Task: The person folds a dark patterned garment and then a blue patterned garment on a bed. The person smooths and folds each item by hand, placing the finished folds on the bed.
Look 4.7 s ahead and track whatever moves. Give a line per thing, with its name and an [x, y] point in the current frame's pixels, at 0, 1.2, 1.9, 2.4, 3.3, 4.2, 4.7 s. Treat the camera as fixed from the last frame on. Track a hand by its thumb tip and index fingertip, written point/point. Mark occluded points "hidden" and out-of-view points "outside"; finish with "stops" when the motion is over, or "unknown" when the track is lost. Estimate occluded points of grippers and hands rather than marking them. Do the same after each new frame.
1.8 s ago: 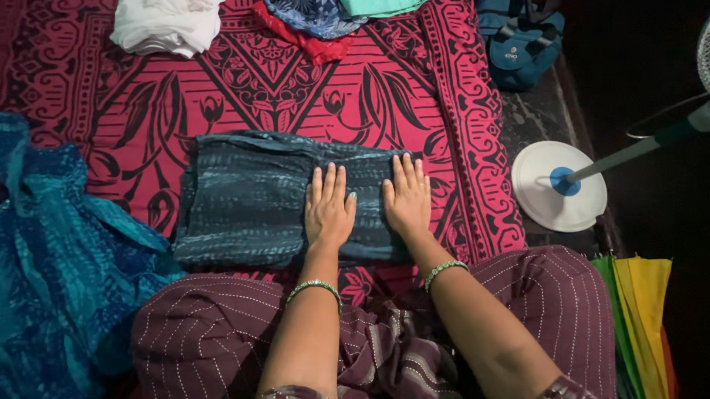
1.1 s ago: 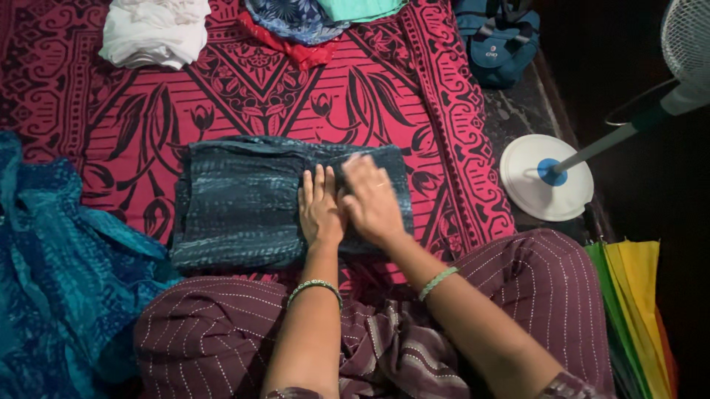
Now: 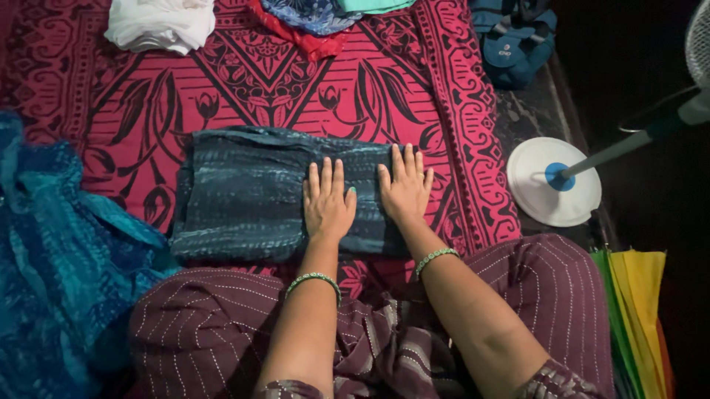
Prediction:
dark blue-gray patterned garment: [292, 196] [298, 194] [333, 195] [382, 205] [352, 198] stops
left hand: [353, 191]/[337, 160] [349, 192]/[319, 171] [381, 183]/[364, 162] [416, 202]/[415, 201] [311, 166]/[300, 150] [337, 200]/[335, 161] [342, 200]/[335, 161]
right hand: [381, 167]/[399, 144] [404, 190]/[411, 184] [426, 181]/[416, 183] [432, 187]/[445, 170] [425, 176]/[420, 164] [340, 206]/[360, 171] [362, 173]/[390, 148]

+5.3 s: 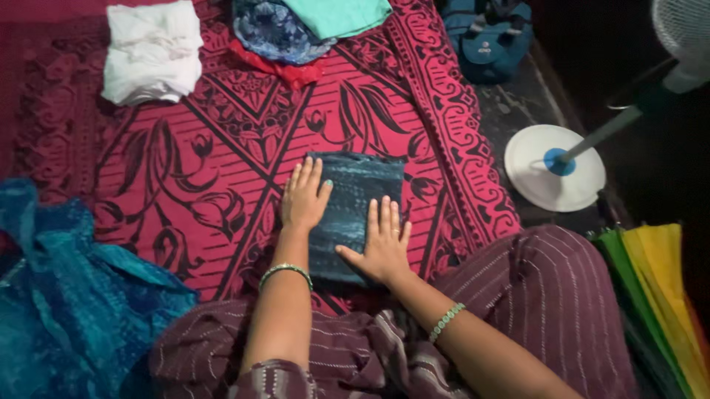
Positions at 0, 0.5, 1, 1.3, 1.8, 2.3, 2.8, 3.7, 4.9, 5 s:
dark blue-gray patterned garment: [348, 218] [348, 218] [352, 211] [346, 197] [476, 153] [406, 207] [398, 197] stops
left hand: [330, 184]/[317, 159] [416, 230]/[424, 188] [393, 232]/[391, 205] [377, 211]/[376, 190] [401, 181]/[414, 112] [371, 222]/[354, 182] [451, 206]/[421, 174] [384, 206]/[358, 175] [438, 226]/[427, 191] [436, 228]/[428, 193]
right hand: [337, 250]/[378, 201] [480, 187]/[472, 173] [488, 171]/[479, 157] [483, 165]/[479, 152] [510, 150]/[518, 126] [476, 179]/[502, 150] [455, 172]/[461, 148] [405, 192]/[423, 166] [395, 206]/[378, 204] [400, 199]/[388, 199]

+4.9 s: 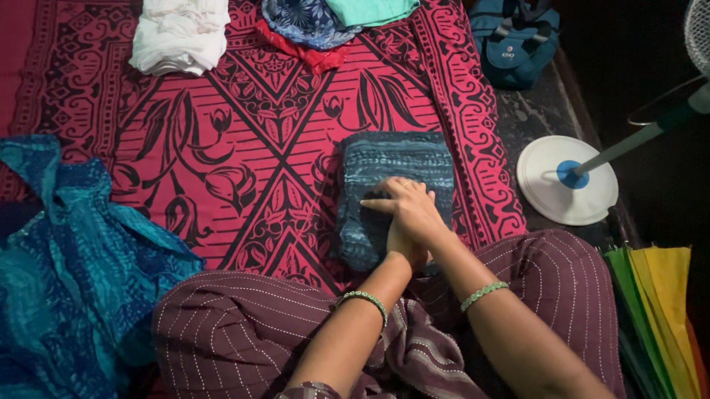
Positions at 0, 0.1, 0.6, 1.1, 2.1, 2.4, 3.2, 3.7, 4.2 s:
left hand: [433, 232]/[426, 196] [430, 235]/[427, 198] [410, 146]/[402, 142] [426, 134]/[416, 135] [423, 168]/[419, 164] [426, 222]/[426, 214] [400, 191]/[375, 161] [399, 203]/[389, 169] [357, 185]/[349, 188]
right hand: [391, 207]/[375, 204] [397, 201]/[385, 199] [390, 189]/[408, 161] [386, 186]/[402, 159] [400, 190]/[417, 162] [406, 190]/[422, 163] [412, 182]/[427, 161] [395, 183]/[394, 164] [401, 182]/[412, 162]

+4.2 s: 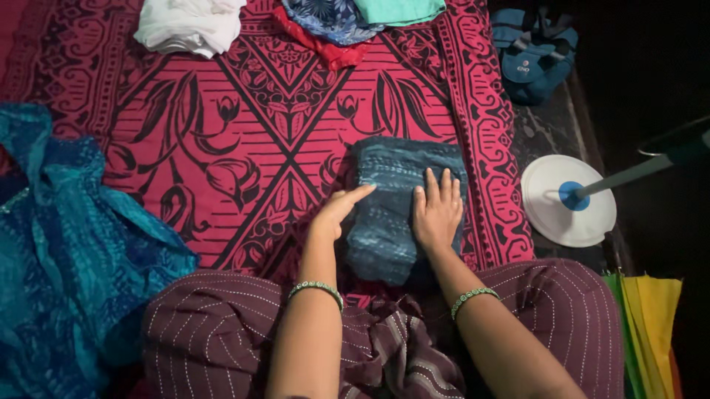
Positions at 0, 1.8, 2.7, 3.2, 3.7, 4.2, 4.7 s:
bright blue and turquoise patterned garment: [67, 255] [67, 255] outside [241, 153] [409, 156] [394, 179] [414, 171]

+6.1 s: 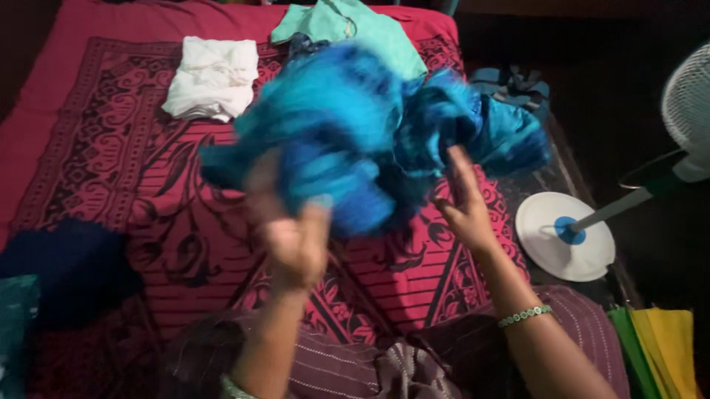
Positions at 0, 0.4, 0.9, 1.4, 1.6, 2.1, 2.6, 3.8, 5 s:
bright blue and turquoise patterned garment: [361, 139] [366, 198] [364, 199] [386, 190] [387, 195] [392, 200] [403, 208] [392, 212] [385, 203]
left hand: [313, 206]/[276, 167] [324, 259]/[323, 243] [300, 228]/[300, 219] [401, 257]/[404, 240] [352, 226]/[356, 217] [334, 221]/[331, 209] [346, 233]/[348, 219] [317, 242]/[315, 216] [309, 197]/[311, 202]
right hand: [444, 202]/[449, 168] [453, 236]/[450, 229] [407, 255]/[403, 241] [484, 192]/[491, 177] [443, 226]/[448, 232] [395, 266]/[392, 261] [462, 284]/[453, 278] [444, 275]/[443, 266] [418, 234]/[432, 209]

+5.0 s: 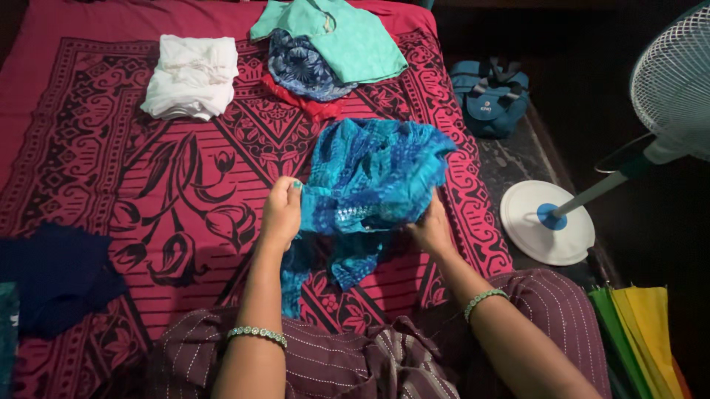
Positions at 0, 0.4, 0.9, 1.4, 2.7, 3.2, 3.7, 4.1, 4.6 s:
left hand: [297, 183]/[299, 187] [336, 227]/[328, 228] [326, 247]/[318, 228] [318, 195]/[322, 195] [344, 210]/[347, 213] [343, 209]/[346, 213] [339, 205]/[345, 206] stops
right hand: [406, 215]/[419, 190] [426, 261]/[427, 253] [443, 264]/[437, 252] [426, 236]/[408, 226] [381, 220]/[379, 218] [398, 202]/[388, 211] [380, 226]/[376, 220] [387, 214]/[381, 220] [382, 218]/[379, 218]

